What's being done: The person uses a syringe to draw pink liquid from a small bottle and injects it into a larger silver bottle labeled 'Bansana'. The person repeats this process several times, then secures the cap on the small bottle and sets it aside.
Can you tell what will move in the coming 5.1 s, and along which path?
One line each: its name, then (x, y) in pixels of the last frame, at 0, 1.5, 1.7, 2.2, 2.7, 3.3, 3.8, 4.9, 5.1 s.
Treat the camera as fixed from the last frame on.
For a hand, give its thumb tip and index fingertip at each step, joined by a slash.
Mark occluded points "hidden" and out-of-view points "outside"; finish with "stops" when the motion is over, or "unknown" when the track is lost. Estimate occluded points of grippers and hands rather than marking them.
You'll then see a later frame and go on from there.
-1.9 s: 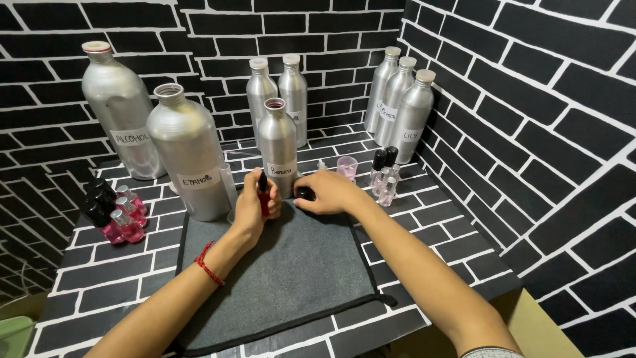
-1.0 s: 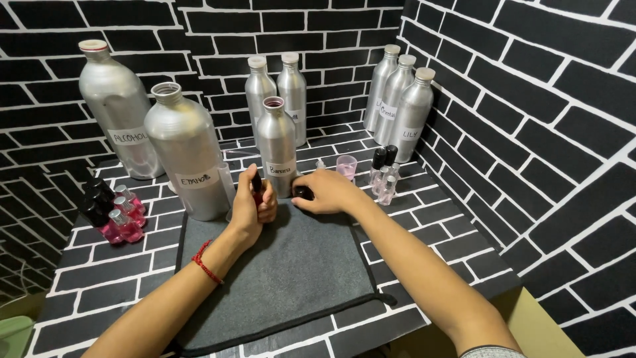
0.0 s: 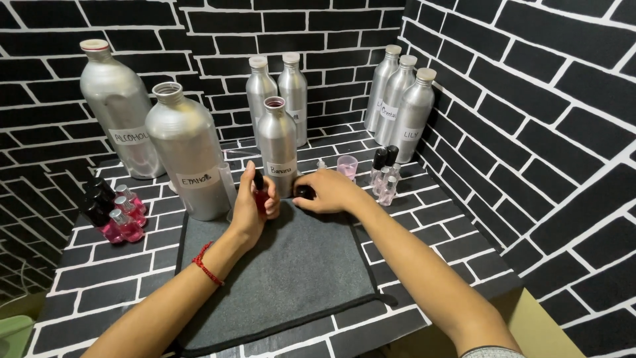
small red glass spray bottle: (260, 195) (305, 185) (309, 175) (320, 166) (322, 166) (326, 166) (328, 167) (333, 158) (333, 158)
left hand: (249, 162)/(273, 194) (271, 170)/(280, 171) (262, 170)/(282, 180) (310, 170)/(307, 192) (300, 205)/(286, 218) (304, 217)/(292, 219) stops
right hand: (295, 202)/(294, 190) (302, 197)/(302, 186) (304, 188)/(307, 176) (312, 177)/(318, 158) (310, 176)/(319, 157) (322, 173)/(321, 148) (325, 170)/(314, 143) (331, 158)/(322, 136) (332, 158)/(323, 138)

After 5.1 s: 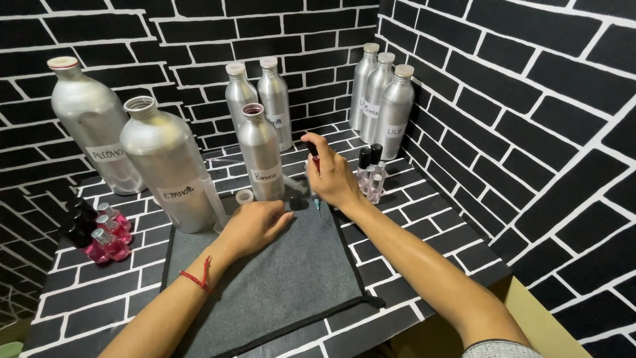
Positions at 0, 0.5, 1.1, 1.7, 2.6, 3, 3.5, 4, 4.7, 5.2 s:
black bottle cap: (295, 202) (295, 202) (295, 202) (295, 202) (295, 202) (295, 202) (295, 202) (295, 202) (295, 202) (281, 204)
left hand: (290, 216)/(279, 223) (291, 217)/(279, 223) (291, 216)/(280, 223) (291, 217)/(281, 223) (291, 217)/(280, 222) (291, 216)/(280, 224) (291, 217)/(281, 223) (292, 217)/(281, 223) (288, 215)/(292, 185) (289, 214)/(281, 198)
right hand: (315, 160)/(304, 141) (317, 158)/(306, 140) (308, 159)/(303, 135) (305, 161)/(295, 140) (305, 157)/(295, 145) (306, 158)/(296, 146) (309, 157)/(301, 139) (312, 156)/(304, 137) (310, 162)/(309, 143) (315, 167)/(303, 158)

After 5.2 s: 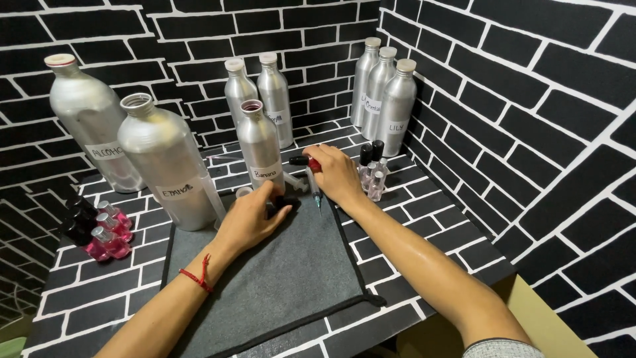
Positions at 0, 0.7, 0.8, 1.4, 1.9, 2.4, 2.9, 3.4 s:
small red glass spray bottle: (313, 164) (308, 175) (307, 175) (306, 180) (306, 182) (304, 184) (288, 195) (273, 205)
black bottle cap: (281, 201) (279, 186) (279, 185) (282, 184) (285, 187) (284, 188) (267, 183) (268, 186)
left hand: (289, 211)/(281, 195) (283, 195)/(277, 180) (283, 194)/(277, 181) (282, 192)/(276, 180) (285, 196)/(278, 182) (285, 198)/(282, 183) (271, 182)/(272, 167) (271, 183)/(276, 170)
right hand: (316, 163)/(303, 154) (307, 169)/(302, 163) (306, 169)/(299, 164) (302, 178)/(296, 160) (309, 187)/(296, 161) (312, 195)/(294, 167) (285, 211)/(276, 176) (293, 218)/(283, 184)

